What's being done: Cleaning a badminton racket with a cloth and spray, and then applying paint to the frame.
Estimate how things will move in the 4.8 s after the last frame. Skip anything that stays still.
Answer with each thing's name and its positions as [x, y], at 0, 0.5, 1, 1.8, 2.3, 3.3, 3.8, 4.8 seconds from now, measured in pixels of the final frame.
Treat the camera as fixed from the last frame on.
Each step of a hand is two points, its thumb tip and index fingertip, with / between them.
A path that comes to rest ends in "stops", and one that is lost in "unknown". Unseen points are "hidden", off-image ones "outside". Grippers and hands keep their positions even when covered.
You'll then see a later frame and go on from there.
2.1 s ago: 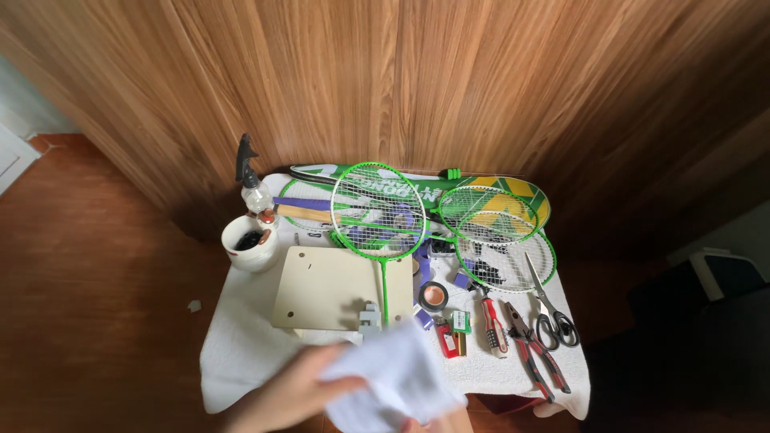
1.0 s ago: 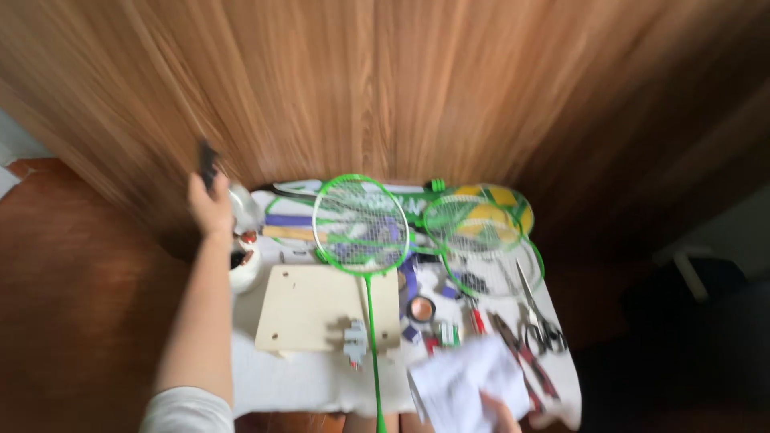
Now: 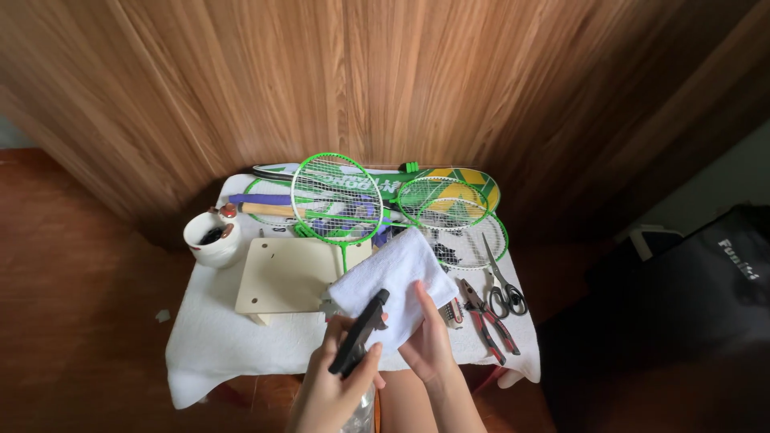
white cloth: [395, 284] [398, 287] [402, 290] [403, 294] [409, 300] [517, 325] [492, 326] [372, 268]
clear spray bottle with black trigger: [359, 367] [368, 367] [364, 377] [355, 385] [298, 383] [184, 291] stops
green and white badminton racket: [338, 212] [338, 212] [338, 212] [338, 212] [338, 212] [338, 212] [340, 213] [398, 153]
left hand: [381, 348]/[376, 328] [381, 345]/[372, 330] [379, 358]/[369, 344] [371, 371]/[362, 350] [301, 338]/[293, 322] [197, 307]/[146, 302] [376, 399]/[382, 393] [362, 371]/[351, 347]
right hand: [421, 286]/[396, 282] [435, 287]/[404, 280] [441, 287]/[408, 277] [443, 292]/[411, 280] [451, 296]/[421, 281] [553, 335]/[530, 316] [520, 330]/[499, 310] [381, 287]/[387, 250]

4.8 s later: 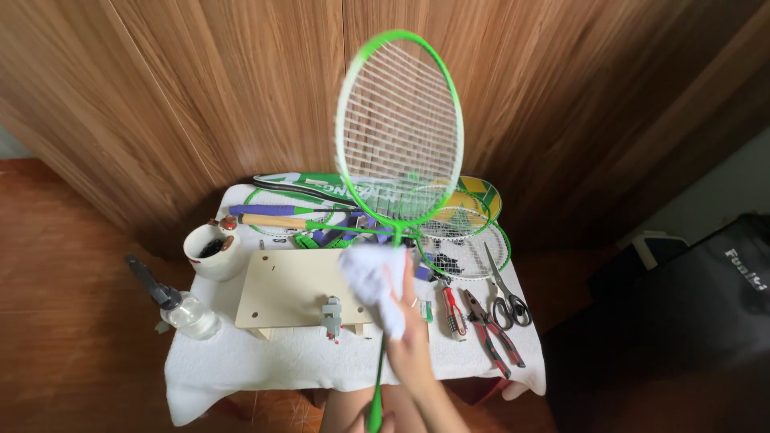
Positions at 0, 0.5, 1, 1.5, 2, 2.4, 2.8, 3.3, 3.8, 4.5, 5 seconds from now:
white cloth: [375, 283] [346, 317] [366, 325] [361, 369] [428, 346] [422, 355] [391, 366] [381, 374] [380, 376] [379, 377] [391, 358]
green and white badminton racket: [399, 162] [388, 121] [391, 190] [380, 213] [393, 207] [407, 210] [389, 206] [391, 210] [393, 210] [387, 209] [384, 207]
left hand: [364, 385]/[352, 360] [370, 392]/[368, 370] [319, 431]/[328, 406] [362, 304]/[383, 297] [362, 281]/[356, 272] [371, 285]/[365, 268] [370, 292]/[354, 271] [364, 291]/[347, 273] [364, 290]/[359, 273] [386, 294]/[390, 281] [385, 289]/[373, 268]
right hand: [384, 302]/[390, 264] [356, 348]/[346, 304] [373, 351]/[368, 312] [366, 394]/[361, 347] [449, 353]/[443, 329] [439, 335]/[429, 314] [401, 344]/[392, 324] [387, 349]/[380, 330] [387, 349]/[379, 334] [384, 349]/[376, 339] [388, 333]/[412, 295]

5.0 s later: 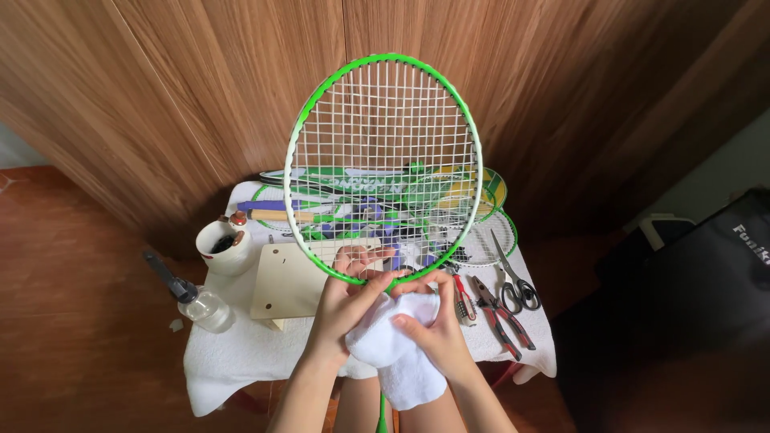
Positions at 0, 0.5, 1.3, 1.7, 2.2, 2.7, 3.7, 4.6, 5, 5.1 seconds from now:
white cloth: [397, 344] [412, 332] [418, 327] [421, 327] [421, 332] [423, 333] [383, 387] stops
green and white badminton racket: [385, 197] [392, 199] [383, 200] [384, 200] [391, 201] [390, 203] [392, 209] [388, 216] stops
left hand: [388, 277]/[376, 257] [385, 282]/[375, 260] [377, 286]/[362, 256] [379, 286]/[357, 252] [391, 289]/[386, 266] [389, 293]/[387, 265] [362, 98]/[359, 50] [399, 122]/[335, 76] [395, 118]/[332, 87] [391, 111]/[332, 87]
right hand: [393, 319]/[416, 282] [410, 295]/[420, 261] [418, 285]/[416, 268] [425, 284]/[425, 264] [418, 293]/[406, 261] [421, 297]/[410, 263] [376, 388]/[378, 379] unknown

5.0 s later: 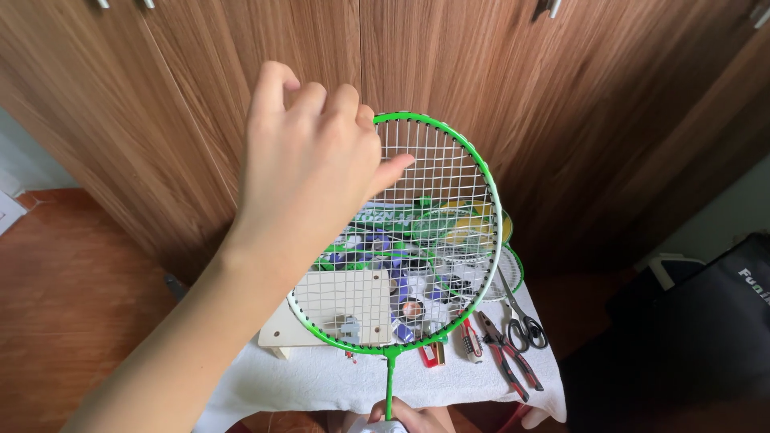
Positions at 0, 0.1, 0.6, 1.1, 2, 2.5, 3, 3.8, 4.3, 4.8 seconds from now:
green and white badminton racket: [393, 247] [393, 247] [384, 248] [385, 250] [378, 252] [392, 247] stops
left hand: [403, 159]/[348, 132] [399, 153]/[349, 133] [392, 162]/[325, 154] [394, 159]/[321, 176] [400, 175]/[334, 178] [381, 160]/[356, 130] [318, 194]/[323, 154] [347, 210]/[358, 190] [344, 206]/[358, 204] [314, 173]/[363, 191]
right hand: [380, 431]/[380, 422] [379, 431]/[380, 421] [377, 432]/[374, 419] [377, 431]/[376, 419] [378, 432]/[372, 422] [372, 431]/[378, 413] [375, 420]/[377, 406] [374, 423]/[376, 413] stops

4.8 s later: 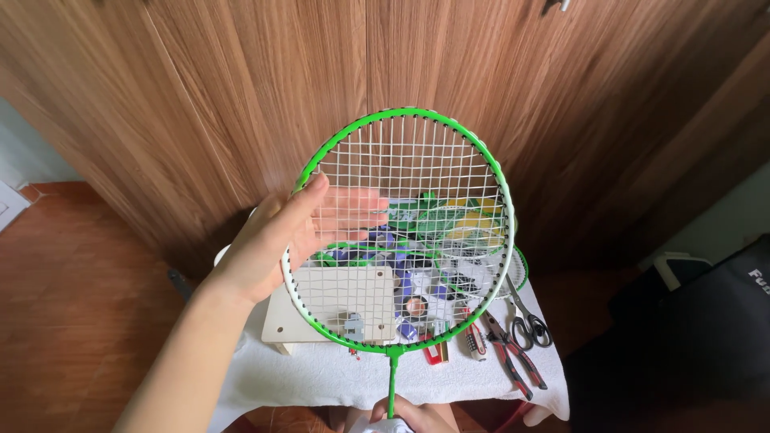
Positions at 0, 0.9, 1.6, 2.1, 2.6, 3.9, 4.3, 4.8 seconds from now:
white cloth: [385, 426] [384, 426] [376, 426] [377, 427] [378, 424] [400, 361] [515, 342] [499, 273]
green and white badminton racket: [399, 244] [397, 246] [399, 238] [412, 238] [408, 231] [407, 229] [400, 228] [415, 230]
left hand: [317, 177]/[369, 195] [308, 176]/[357, 191] [302, 176]/[351, 170] [309, 226]/[365, 236] [359, 265]/[393, 261] [408, 394]/[400, 371] [400, 385]/[409, 395] [408, 397]/[413, 404]
right hand: outside/[380, 421] [382, 430]/[380, 423] [384, 425]/[382, 410] [386, 419]/[385, 405] [382, 412]/[383, 398] [409, 374]/[397, 353] [505, 349]/[507, 328] [517, 281]/[513, 268]

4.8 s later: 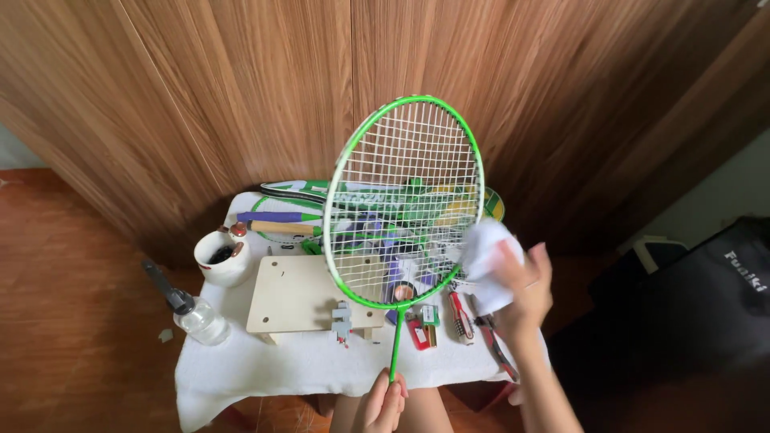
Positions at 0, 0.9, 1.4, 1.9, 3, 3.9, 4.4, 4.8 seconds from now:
white cloth: [487, 262] [390, 326] [394, 140] [359, 369] [422, 299] [418, 372] [422, 352] [382, 375]
green and white badminton racket: [403, 220] [342, 218] [403, 226] [413, 214] [338, 221] [443, 227] [443, 205] [379, 172]
left hand: [397, 385]/[402, 392] [363, 368]/[374, 369] [393, 382]/[399, 389] [393, 382]/[395, 365] [366, 386]/[376, 369] outside unknown
right hand: [505, 269]/[501, 257] [419, 328]/[396, 307] [390, 187]/[372, 144] [398, 352]/[368, 331] [432, 324]/[430, 302] [445, 343]/[426, 336] [451, 310]/[425, 353] [401, 319]/[382, 352]

